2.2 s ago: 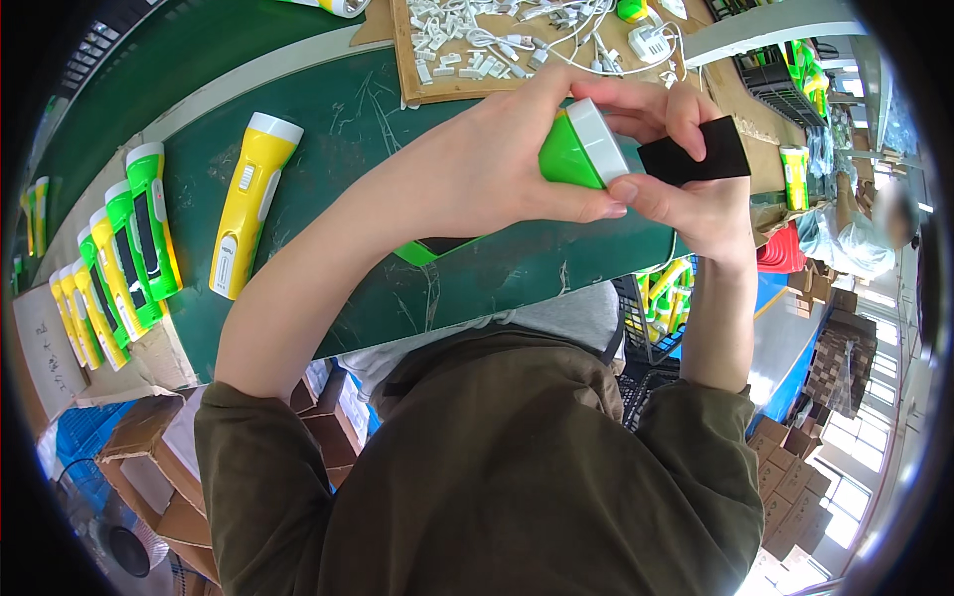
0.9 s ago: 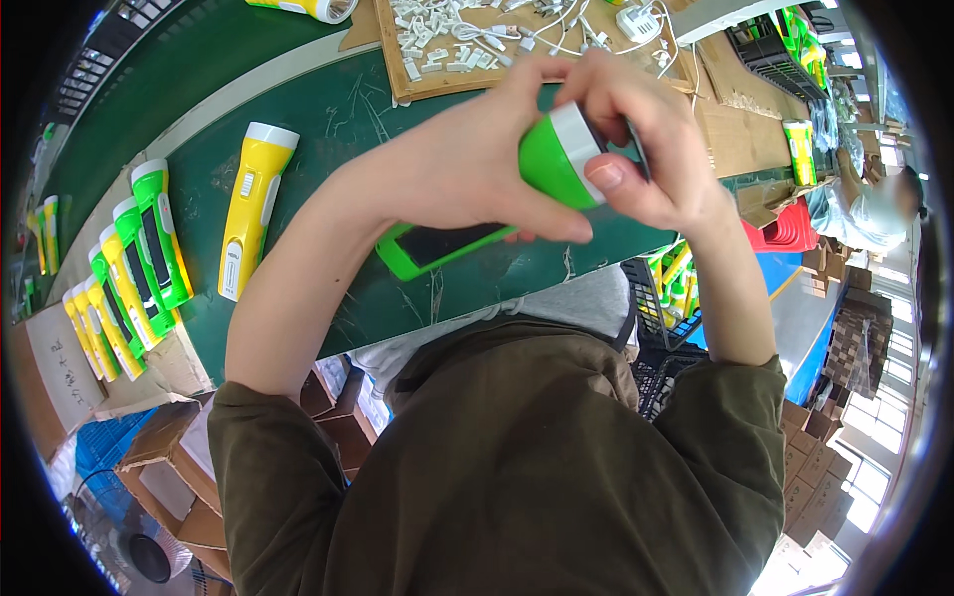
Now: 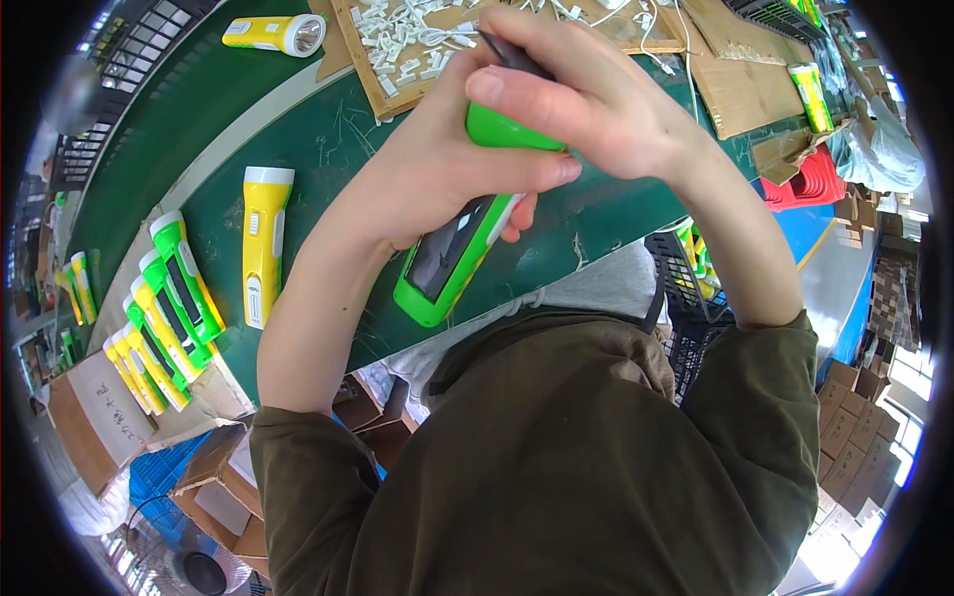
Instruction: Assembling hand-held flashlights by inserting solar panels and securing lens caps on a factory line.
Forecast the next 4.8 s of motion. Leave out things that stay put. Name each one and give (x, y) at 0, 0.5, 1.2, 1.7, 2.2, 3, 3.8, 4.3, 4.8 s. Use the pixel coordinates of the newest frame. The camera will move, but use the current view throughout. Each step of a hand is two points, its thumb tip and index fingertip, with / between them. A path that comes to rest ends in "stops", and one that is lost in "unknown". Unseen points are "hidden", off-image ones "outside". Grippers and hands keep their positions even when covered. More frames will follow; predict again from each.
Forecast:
green and yellow flashlight: (480, 209) (502, 187) (511, 129) (529, 123) (542, 111) (476, 158) (497, 136) (522, 165) (544, 144)
white lens cap ring: (542, 109) (538, 97) (558, 65) (540, 77) (564, 89) (535, 105) (533, 101) (562, 120) (568, 106)
black solar panel: (516, 58) (548, 79) (594, 63) (620, 93) (640, 85) hidden (548, 88) (626, 107) (630, 93)
left hand: (575, 181)/(539, 93) (577, 166)/(518, 68) (573, 134)/(560, 114) (552, 86)/(551, 102) (597, 133)/(552, 66) (543, 140)/(489, 97) (539, 149)/(501, 107) (593, 194)/(579, 158) (615, 179)/(575, 117)
right hand: (478, 94)/(509, 63) (505, 109)/(519, 78) (559, 109)/(531, 35) (567, 130)/(560, 62) (601, 142)/(572, 75) (508, 99)/(514, 88) (512, 125)/(520, 90) (590, 165)/(534, 76) (594, 179)/(539, 29)

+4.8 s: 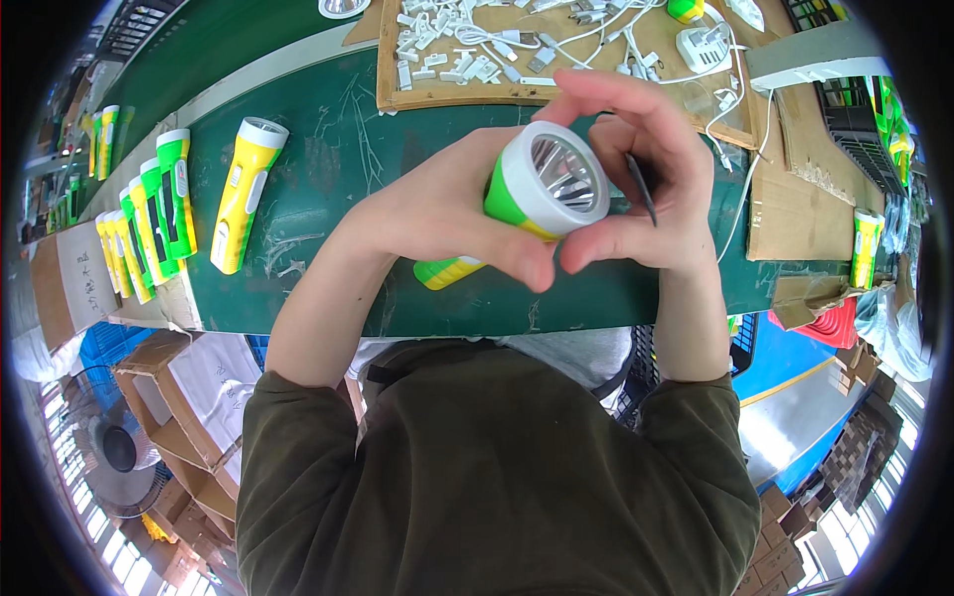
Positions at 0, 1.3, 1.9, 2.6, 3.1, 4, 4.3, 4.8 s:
green and yellow flashlight: (510, 213) (521, 207) (523, 199) (526, 202) (520, 200) (526, 212) (515, 213) (480, 189)
white lens cap ring: (558, 177) (539, 196) (538, 186) (542, 193) (535, 192) (544, 207) (538, 209) (537, 154)
black solar panel: (641, 189) (639, 239) (640, 231) (639, 232) (633, 237) (643, 246) (638, 245) (613, 158)
left hand: (558, 295)/(577, 183) (542, 287)/(571, 143) (547, 272)/(559, 135) (546, 278)/(564, 128) (557, 288)/(541, 117) (542, 293)/(566, 140) (538, 291)/(566, 142) (549, 207)/(526, 75)
right hand: (555, 269)/(562, 71) (585, 306)/(545, 178) (583, 284)/(546, 173) (593, 278)/(542, 171) (581, 289)/(536, 177) (585, 300)/(541, 187) (549, 287)/(536, 190) (545, 195)/(555, 150)

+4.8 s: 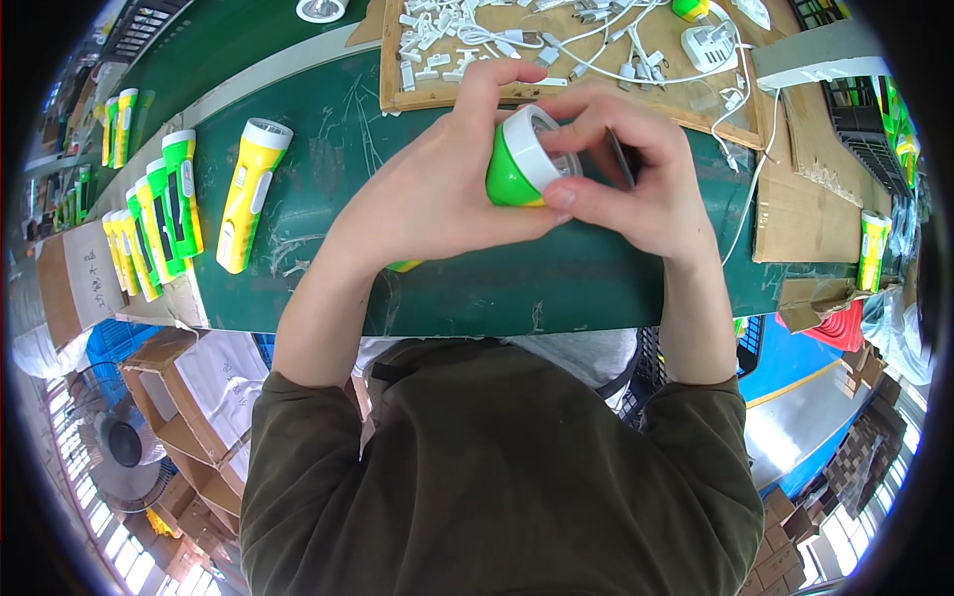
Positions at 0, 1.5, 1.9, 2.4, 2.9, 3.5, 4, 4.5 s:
green and yellow flashlight: (484, 189) (478, 162) (449, 208) (464, 202) (504, 214) (543, 245) (452, 252) (394, 219)
white lens cap ring: (543, 153) (545, 141) (530, 179) (550, 148) (577, 124) (578, 148) (506, 218) (402, 203)
black solar panel: (620, 158) (592, 119) (552, 152) (574, 146) (589, 131) (609, 112) (531, 211) (487, 203)
left hand: (554, 207)/(531, 73) (542, 192)/(518, 93) (531, 237)/(520, 116) (531, 212)/(529, 79) (574, 197)/(551, 93) (615, 227)/(588, 204) (524, 288)/(552, 221) (467, 266)/(499, 161)
right hand: (551, 195)/(560, 150) (542, 146)/(539, 106) (516, 182)/(520, 124) (530, 165)/(536, 114) (577, 129)/(550, 96) (604, 151)/(538, 117) (518, 239)/(486, 153) (461, 259)/(341, 146)

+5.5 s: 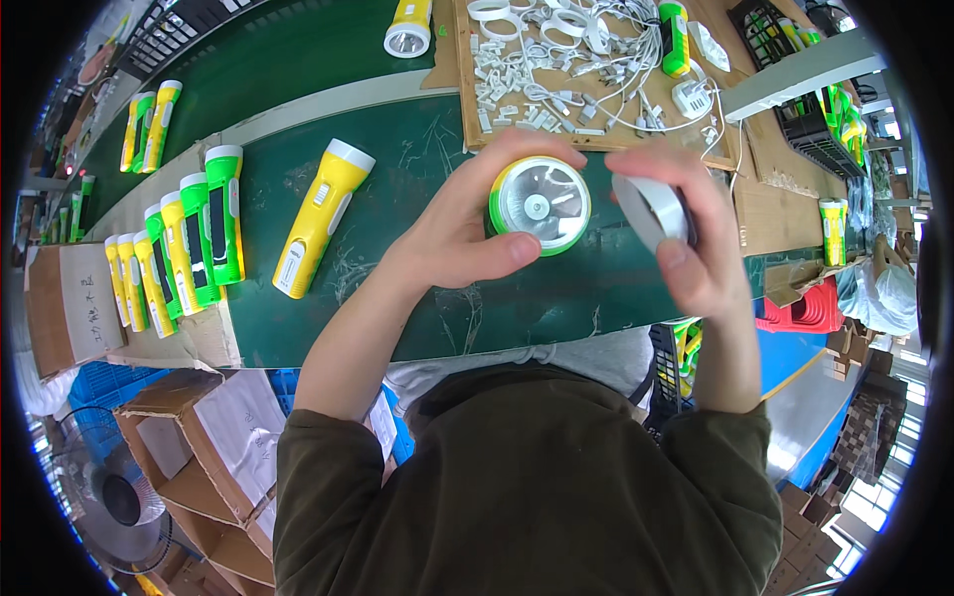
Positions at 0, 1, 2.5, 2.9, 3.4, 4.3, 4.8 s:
green and yellow flashlight: (529, 212) (528, 238) (537, 246) (535, 245) (534, 240) (509, 211) (475, 174)
white lens cap ring: (651, 213) (584, 199) (584, 199) (584, 199) (584, 199) (587, 206) (603, 155)
black solar panel: (687, 219) (631, 250) (643, 217) (642, 214) (643, 246) (632, 208) (673, 195)
left hand: (538, 248)/(561, 152) (571, 276)/(557, 185) (582, 287)/(571, 190) (578, 282)/(575, 196) (570, 283)/(566, 185) (535, 248)/(501, 149) (505, 203)/(466, 123)
right hand: (645, 246)/(611, 162) (573, 235)/(583, 205) (573, 246)/(595, 207) (569, 252)/(586, 202) (566, 268)/(579, 205) (590, 191)/(597, 187) (585, 209)/(648, 198)

